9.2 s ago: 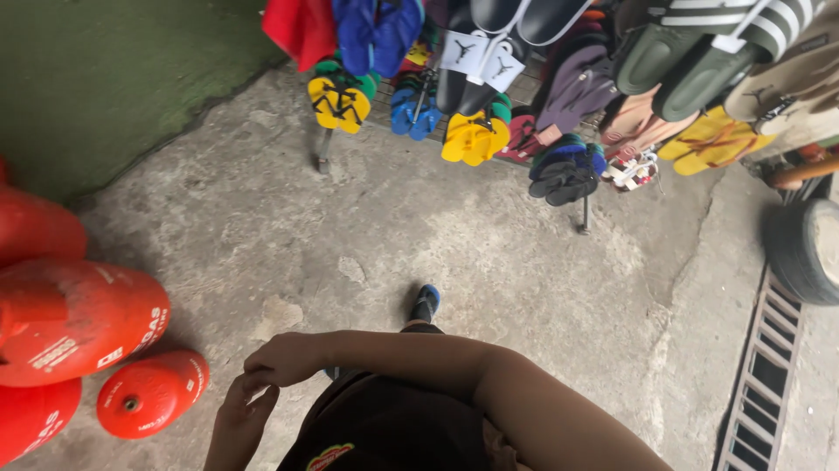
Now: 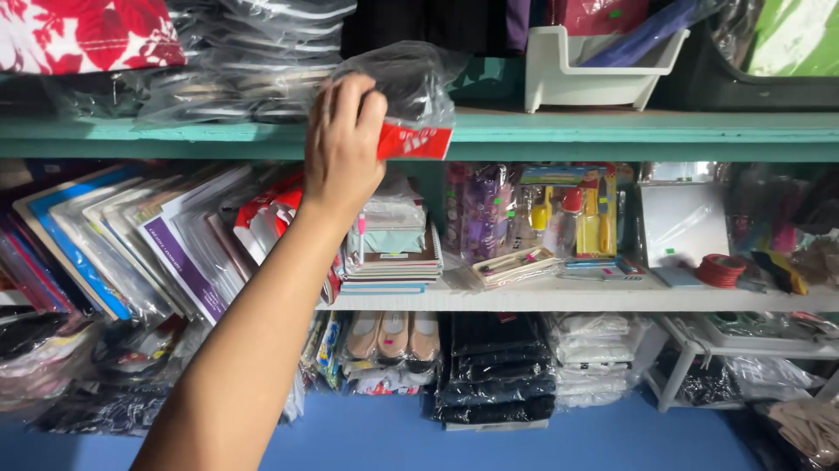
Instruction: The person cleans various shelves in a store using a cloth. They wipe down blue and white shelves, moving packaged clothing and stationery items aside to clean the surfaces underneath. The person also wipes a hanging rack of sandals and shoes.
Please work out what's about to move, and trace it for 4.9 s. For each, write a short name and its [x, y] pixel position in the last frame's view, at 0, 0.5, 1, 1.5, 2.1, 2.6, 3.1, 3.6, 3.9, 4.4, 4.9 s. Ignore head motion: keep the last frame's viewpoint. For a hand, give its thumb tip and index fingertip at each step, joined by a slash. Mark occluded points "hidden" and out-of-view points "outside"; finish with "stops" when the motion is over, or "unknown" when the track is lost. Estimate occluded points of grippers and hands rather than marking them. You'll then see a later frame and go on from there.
black striped slides in a clear plastic bag: [397, 94] [343, 91] [238, 117] [359, 430] outside [388, 436] [363, 427] [320, 443] [307, 431] [280, 437] [267, 453]
beige cleaning cloth: hidden [455, 453] outside hidden hidden outside outside outside [353, 457] [359, 442] outside
left hand: [368, 130]/[378, 105] [306, 116]/[309, 56] [211, 173]/[157, 141] outside outside/[356, 463] outside outside outside/[299, 457] outside/[284, 460] outside/[257, 451] outside/[269, 463]

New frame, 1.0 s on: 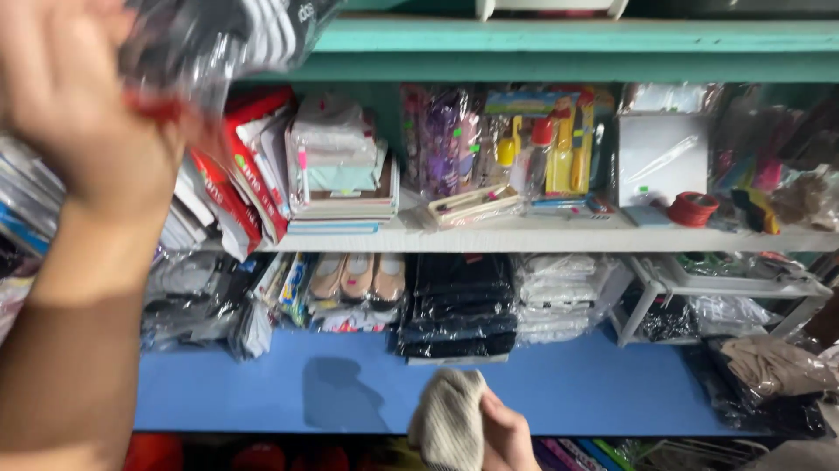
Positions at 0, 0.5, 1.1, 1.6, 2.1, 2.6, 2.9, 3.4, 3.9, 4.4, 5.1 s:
black striped slides in a clear plastic bag: [216, 46] [356, 358] [369, 412] [387, 363] [363, 354] [323, 366] [312, 355] [285, 359] [276, 371] [380, 407] [316, 386]
beige cleaning cloth: [448, 421] hidden hidden [372, 402] [333, 413] [352, 415] [350, 378] [354, 365] [416, 421] [434, 321] [336, 364]
left hand: [194, 109]/[131, 73] [350, 468]/[347, 465] [356, 401]/[357, 384] [352, 417]/[348, 400] [370, 431]/[339, 392] [306, 393]/[305, 376] [305, 394]/[292, 377] [300, 393]/[266, 370] [250, 409]/[279, 379] [367, 443]/[354, 394] [368, 417]/[331, 394]
right hand: [489, 399]/[449, 373] [403, 340]/[371, 344] [390, 404]/[390, 370] [346, 465]/[328, 427] [333, 442]/[326, 406] [350, 442]/[353, 405] [342, 443]/[339, 410] [325, 429]/[320, 384] [365, 470]/[367, 432] [383, 353]/[408, 313] [312, 414]/[337, 413]

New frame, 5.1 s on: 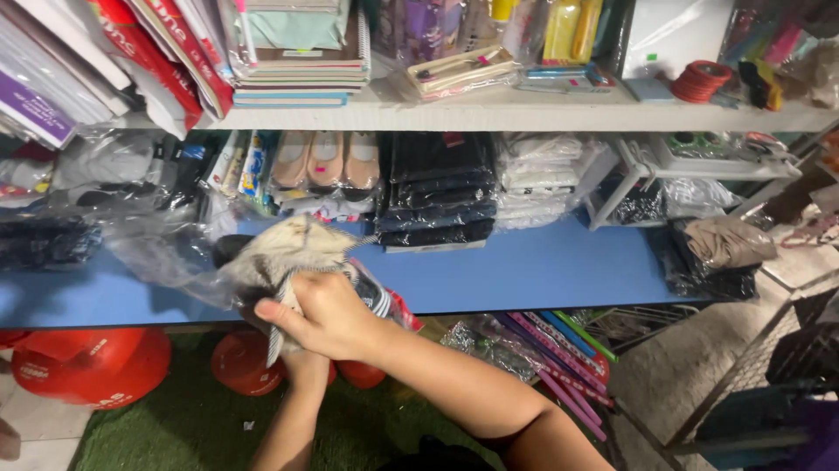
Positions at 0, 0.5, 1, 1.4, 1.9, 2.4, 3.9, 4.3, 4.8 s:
black striped slides in a clear plastic bag: [269, 275] [324, 310] [356, 318] [341, 354] [336, 361] [350, 359] [301, 278] [326, 325] [339, 324]
beige cleaning cloth: [291, 259] [353, 299] [327, 292] [397, 311] [339, 322] [418, 292] [447, 274] stops
left hand: [330, 304]/[288, 282] [341, 323]/[296, 306] [321, 351]/[311, 332] [284, 381]/[296, 373] [281, 391]/[281, 381] [276, 391]/[276, 385] [255, 290]/[254, 287] [315, 385]/[307, 392] [314, 397]/[318, 406]
right hand: [268, 310]/[297, 306] [344, 311]/[344, 311] [323, 335]/[325, 331] [395, 349]/[401, 338] [327, 330]/[348, 343] [439, 320]/[437, 309] [324, 231]/[322, 234] [380, 344]/[374, 339] [400, 358]/[399, 364]

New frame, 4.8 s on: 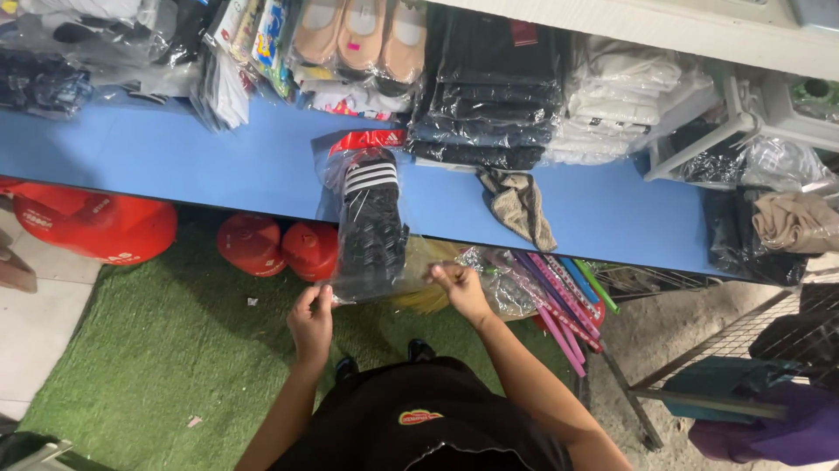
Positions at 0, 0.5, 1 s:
left hand: [329, 288]/[331, 295] [345, 290]/[340, 296] [345, 280]/[341, 293]
right hand: [427, 276]/[422, 279] [434, 277]/[437, 285] [389, 309]/[386, 276]

